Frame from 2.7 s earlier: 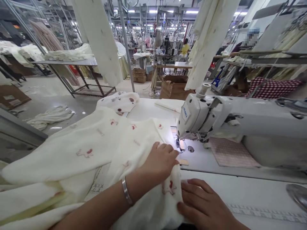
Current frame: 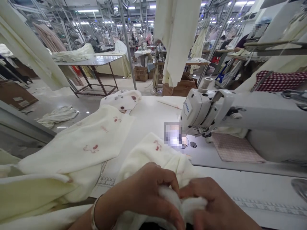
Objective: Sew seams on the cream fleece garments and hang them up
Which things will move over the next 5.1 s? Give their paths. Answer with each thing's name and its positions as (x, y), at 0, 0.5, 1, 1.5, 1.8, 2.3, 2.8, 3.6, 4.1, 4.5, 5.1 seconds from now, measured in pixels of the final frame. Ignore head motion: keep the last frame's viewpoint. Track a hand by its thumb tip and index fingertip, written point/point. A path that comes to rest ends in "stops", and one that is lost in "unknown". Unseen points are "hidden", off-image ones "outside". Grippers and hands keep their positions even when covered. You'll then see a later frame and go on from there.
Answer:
cream fleece garment with pink print: (144, 166) (142, 172) (156, 176) (165, 192) (182, 228) hidden (137, 170) (125, 155) (127, 156) (129, 156) (127, 158)
left hand: outside/(172, 203) (196, 228)/(170, 229) (172, 184)/(170, 169) (178, 161)/(182, 164) (163, 189)/(175, 198) unknown
right hand: (185, 209)/(181, 203) (209, 218)/(200, 221) unknown

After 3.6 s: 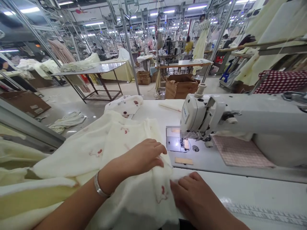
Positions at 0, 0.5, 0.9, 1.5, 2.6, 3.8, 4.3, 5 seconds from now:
cream fleece garment with pink print: (127, 160) (129, 160) (132, 160) (129, 162) (130, 159) (138, 150) (136, 146) (134, 156)
left hand: (162, 160)/(164, 158) (165, 156)/(165, 156) (171, 161)/(168, 162) (170, 161)/(168, 161) (180, 169)/(180, 156) (180, 155)/(185, 148) (179, 144)/(177, 145) (168, 171)/(171, 164)
right hand: (179, 194)/(170, 190) (176, 186)/(169, 180) (181, 205)/(174, 197) (182, 206)/(172, 203) (190, 182)/(182, 183) (195, 170)/(188, 171) (191, 157)/(186, 157) (132, 194)/(120, 188)

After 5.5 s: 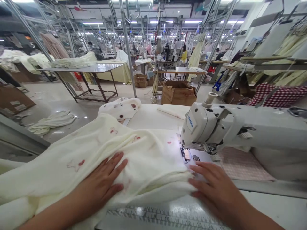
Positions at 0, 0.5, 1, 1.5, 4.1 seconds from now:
cream fleece garment with pink print: (127, 163) (124, 170) (126, 168) (124, 168) (127, 161)
left hand: (123, 180)/(129, 160) (174, 176)/(169, 175) (179, 171)/(174, 173) (173, 185)/(172, 182) (166, 188)/(168, 169)
right hand: (195, 191)/(190, 187) (194, 223)/(201, 229) (185, 207)/(178, 183) (200, 177)/(195, 178) unknown

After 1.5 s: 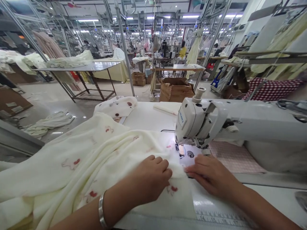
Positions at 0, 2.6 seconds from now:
cream fleece garment with pink print: (118, 166) (121, 159)
left hand: (166, 181)/(165, 178) (160, 184)/(162, 166)

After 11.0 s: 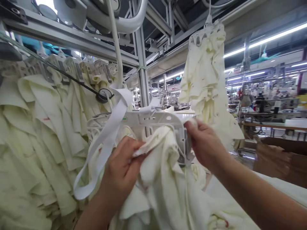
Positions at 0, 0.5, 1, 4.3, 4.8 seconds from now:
cream fleece garment with pink print: (156, 179) outside (200, 221) outside outside

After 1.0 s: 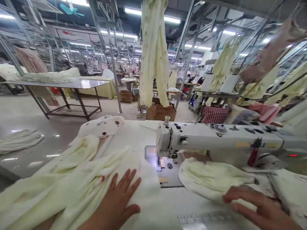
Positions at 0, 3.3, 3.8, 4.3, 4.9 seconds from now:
cream fleece garment with pink print: (94, 188) (101, 194) (109, 187) (116, 197) (113, 197)
left hand: (139, 201)/(143, 179) (160, 184)/(158, 170) (162, 179)/(161, 166) (178, 221)/(179, 210) (165, 194)/(162, 192)

